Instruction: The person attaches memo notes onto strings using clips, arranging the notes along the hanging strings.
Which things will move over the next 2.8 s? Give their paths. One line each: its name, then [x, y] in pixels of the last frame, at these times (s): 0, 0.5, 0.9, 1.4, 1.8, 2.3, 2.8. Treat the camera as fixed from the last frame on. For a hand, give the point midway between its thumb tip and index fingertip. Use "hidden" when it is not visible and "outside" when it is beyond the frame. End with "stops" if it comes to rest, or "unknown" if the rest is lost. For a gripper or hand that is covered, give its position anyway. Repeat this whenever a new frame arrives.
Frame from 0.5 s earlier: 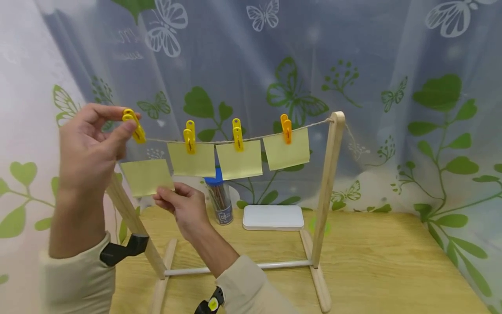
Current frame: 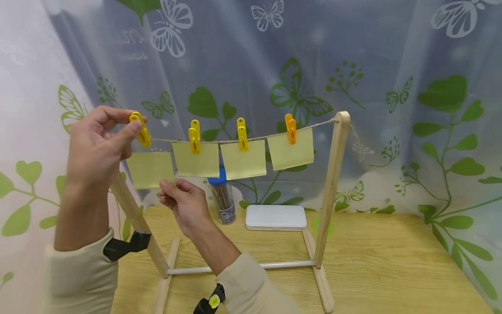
yellow plastic clip: [141, 129] [145, 138] [146, 138] [148, 140] [148, 140] [149, 137] [149, 136]
left hand: [147, 125] [152, 132] [152, 133] [155, 136] [156, 135] [156, 133] [150, 132]
right hand: [170, 184] [172, 182] [172, 183] [168, 180] [167, 179] [170, 183] [176, 199]

